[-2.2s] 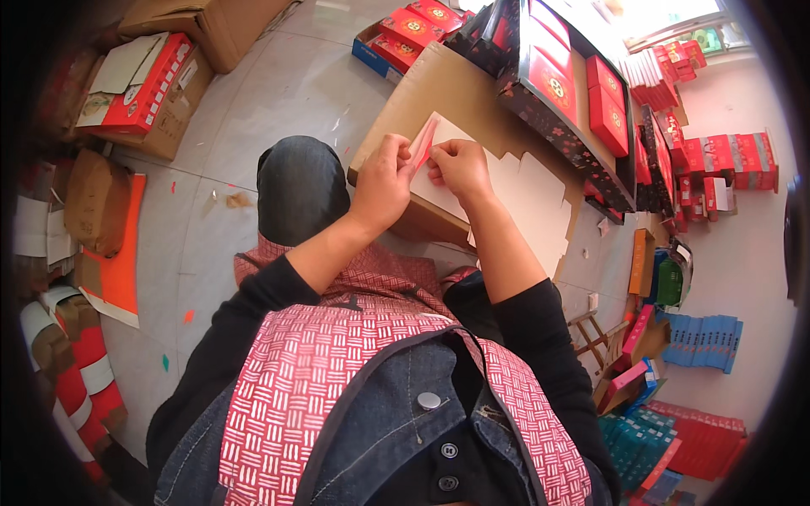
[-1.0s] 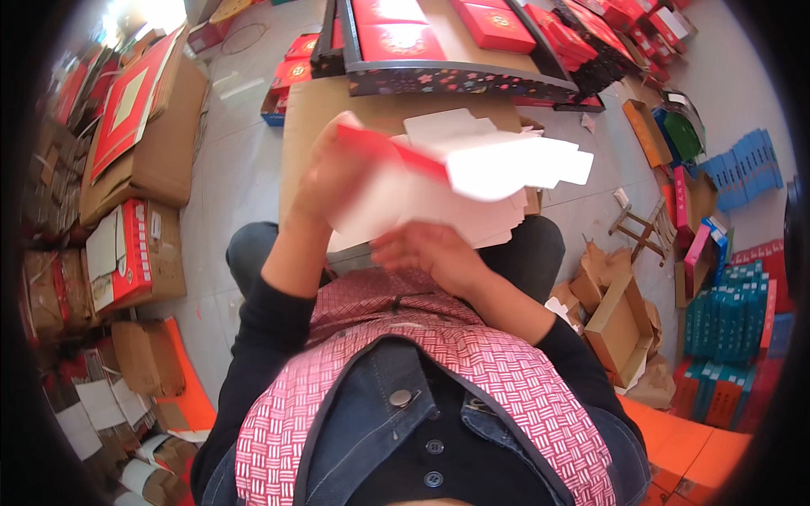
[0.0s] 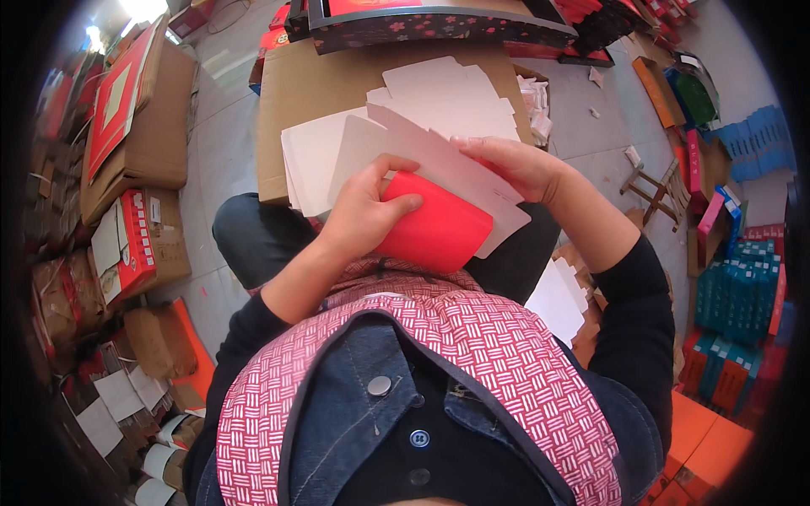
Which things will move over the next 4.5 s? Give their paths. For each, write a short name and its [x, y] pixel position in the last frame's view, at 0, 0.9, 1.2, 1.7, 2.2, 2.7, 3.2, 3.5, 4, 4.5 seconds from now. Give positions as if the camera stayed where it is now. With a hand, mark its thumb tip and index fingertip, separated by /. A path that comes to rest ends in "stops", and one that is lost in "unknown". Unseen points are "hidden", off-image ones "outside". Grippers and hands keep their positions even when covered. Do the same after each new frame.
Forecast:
red folding gift box with round emblem: [433, 202] [417, 210] [417, 206] [404, 215] [392, 220] [386, 222] [375, 229] [370, 224] [368, 225] [351, 154]
left hand: [417, 199]/[414, 172] [412, 191]/[407, 166] [400, 192]/[396, 161] [386, 211]/[378, 185] [377, 216]/[367, 201] [374, 218]/[365, 200] [370, 202]/[375, 193] [365, 196]/[372, 188] [362, 193]/[369, 192] [319, 145]/[285, 113]
right hand: [454, 133]/[434, 161] [418, 179]/[415, 169] [437, 158]/[416, 133] [441, 190]/[410, 160] [425, 194]/[394, 169] [422, 198]/[386, 172] [411, 214]/[374, 185] [421, 203]/[382, 177] [421, 217]/[385, 192] [410, 167]/[413, 122]

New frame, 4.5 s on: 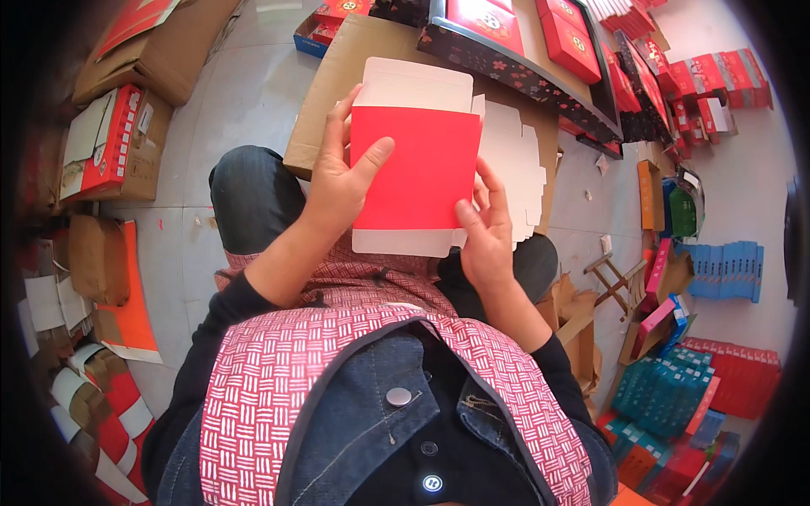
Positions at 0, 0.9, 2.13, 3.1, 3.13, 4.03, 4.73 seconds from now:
red folding gift box with round emblem: [414, 164] [417, 216] [424, 234] [426, 232] [427, 232] [411, 242] [446, 221]
left hand: [393, 143]/[366, 90] [393, 153]/[403, 143] [419, 177]/[424, 151] [414, 169]/[417, 151] [414, 169]/[417, 152] [416, 191]/[417, 180] [435, 176]/[443, 154]
right hand: [461, 200]/[476, 159] [478, 193]/[473, 176] [450, 172]/[436, 158] [498, 159]/[478, 158] [496, 167]/[478, 165] [471, 202]/[460, 191] [477, 175]/[496, 129]

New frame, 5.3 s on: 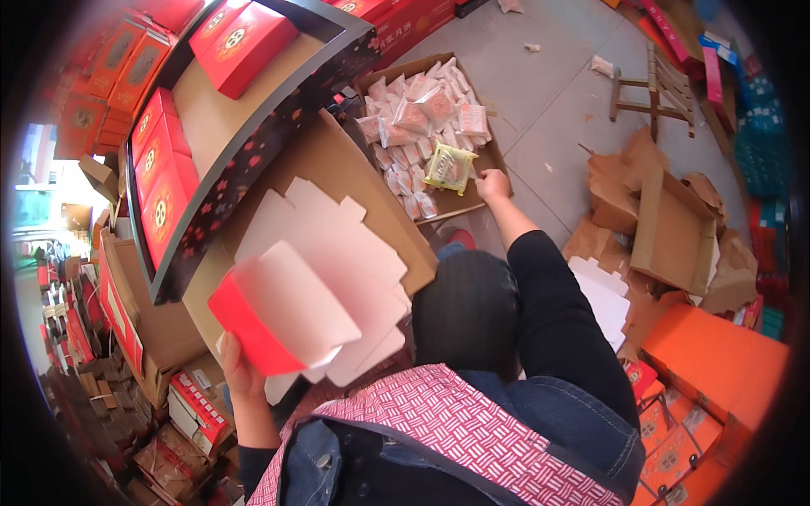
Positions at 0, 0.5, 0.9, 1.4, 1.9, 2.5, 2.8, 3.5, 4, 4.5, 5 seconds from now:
red folding gift box with round emblem: [278, 310] [276, 306] [254, 313] [216, 335] [257, 341] [331, 400] [330, 419] [323, 421] [332, 417] [333, 416] [338, 407]
clear wrapped pastry packet: [473, 123] [494, 149] [261, 249] hidden hidden hidden hidden hidden hidden hidden hidden
left hand: [230, 334]/[240, 309] [233, 336]/[238, 311] [226, 352]/[235, 320] [241, 360]/[228, 322] [234, 347]/[216, 325] [273, 380]/[291, 364] [274, 393]/[292, 384] [263, 405]/[266, 384] [302, 402]/[283, 393] [297, 394]/[282, 381] [296, 394]/[287, 384]
right hand: [479, 177]/[480, 174] [514, 159]/[515, 166] [249, 297]/[266, 296] [228, 366]/[200, 302] [279, 319]/[252, 286] [354, 372]/[342, 348] [317, 374]/[328, 375] [307, 381]/[284, 374] [309, 375]/[288, 367] [299, 377]/[284, 371] [331, 344]/[326, 335]

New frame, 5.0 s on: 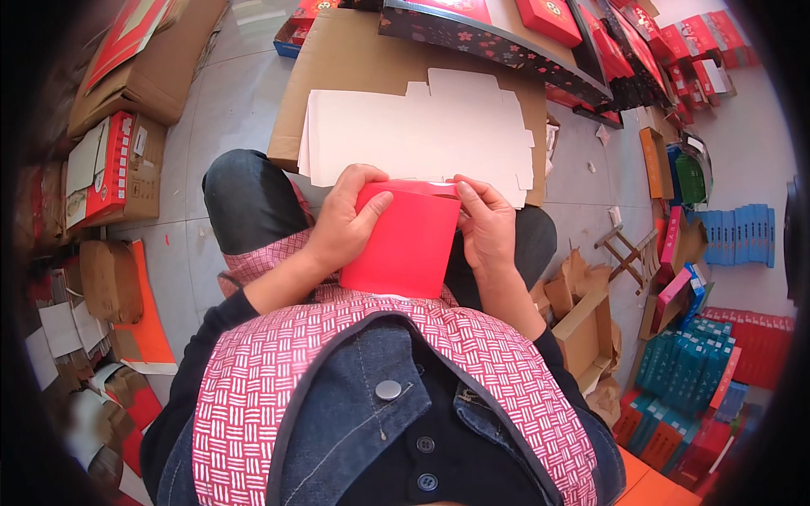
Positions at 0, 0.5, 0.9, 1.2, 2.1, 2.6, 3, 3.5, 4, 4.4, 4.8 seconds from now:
red folding gift box with round emblem: [402, 240] [402, 244] [402, 247] [399, 241] [396, 252] [396, 237] [391, 247] [386, 233] [463, 157] [461, 140] [460, 214]
left hand: [386, 197]/[385, 182] [394, 208]/[399, 192] [407, 206]/[401, 196] [435, 207]/[428, 200] [431, 202]/[424, 198] [348, 167]/[381, 170] [350, 186]/[368, 191] [354, 178]/[364, 176] [361, 107]/[408, 116] [419, 129]/[421, 125] [465, 148]/[461, 129]
right hand: [465, 186]/[458, 178] [462, 194]/[458, 192] [450, 189]/[453, 196] [448, 185]/[446, 188] [454, 208]/[445, 195] [458, 218]/[457, 203] [458, 219]/[446, 207] [459, 223]/[456, 190] [451, 196]/[464, 159] [455, 183]/[452, 163] [504, 178]/[483, 145]

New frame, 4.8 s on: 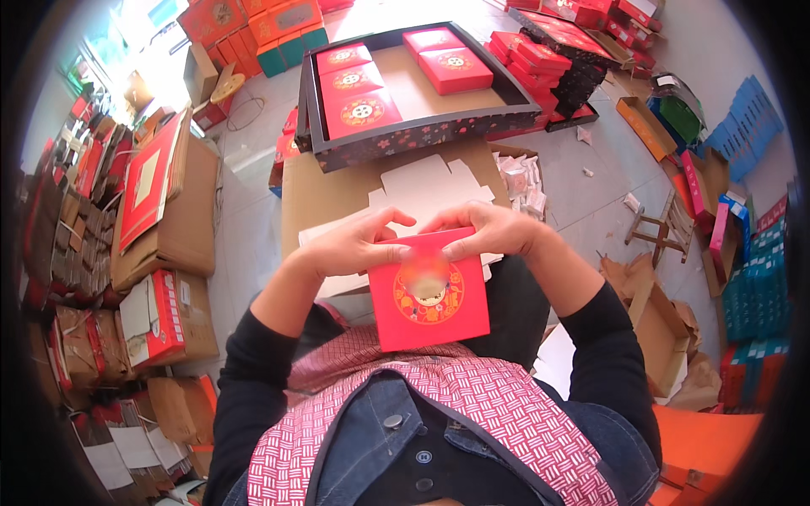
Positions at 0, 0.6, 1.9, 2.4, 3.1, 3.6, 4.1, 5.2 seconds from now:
red folding gift box with round emblem: [428, 291] [438, 121] [458, 99] [466, 92] stops
black floral gift tray: [411, 91] [411, 91] [406, 86] [392, 87] [396, 79] stops
left hand: [402, 242]/[405, 223] [406, 103]/[399, 94] [428, 82]/[422, 83] [441, 65]/[423, 59] [145, 385]/[119, 389] [163, 280]/[142, 278] [293, 164]/[293, 173] [296, 152]/[302, 160]
right hand: [446, 248]/[427, 228] [528, 131]/[516, 125] [509, 107]/[507, 101] [513, 109]/[507, 106] [363, 202]/[351, 190] [366, 221]/[347, 209] [374, 217]/[354, 207] [374, 217]/[356, 207]

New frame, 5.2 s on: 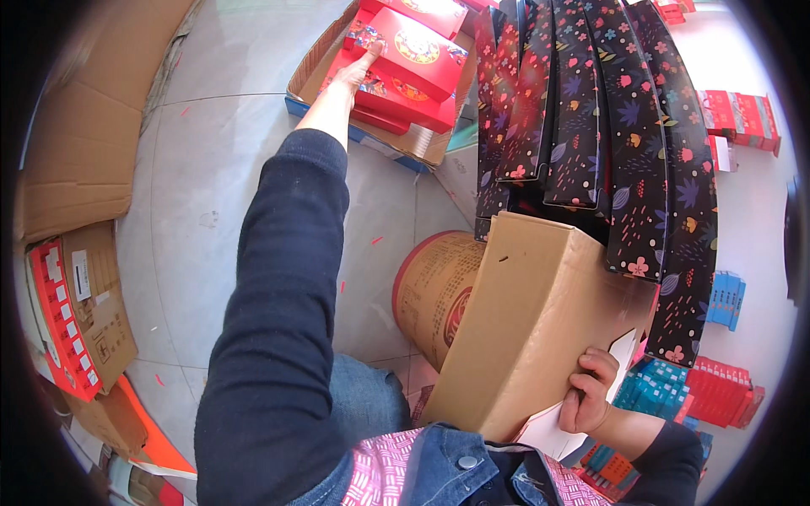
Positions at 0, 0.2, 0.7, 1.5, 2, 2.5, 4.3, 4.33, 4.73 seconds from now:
red box with emblem and patterned ends: [415, 51] [429, 56] [429, 41] stops
red box with emblem and patterned ends: [405, 96] [405, 96] [424, 99] hidden [751, 212] [704, 164] [761, 236] [763, 235] [757, 223]
left hand: [393, 54]/[378, 63] [406, 46]/[391, 55] [402, 86]/[393, 80] unknown
right hand: [572, 395]/[572, 383] [571, 396]/[572, 383] [571, 395]/[572, 383] [712, 430]/[769, 356] [725, 212]/[733, 209] [689, 168]/[685, 170] [715, 188]/[709, 178] [713, 188]/[706, 177] [707, 187]/[695, 188]

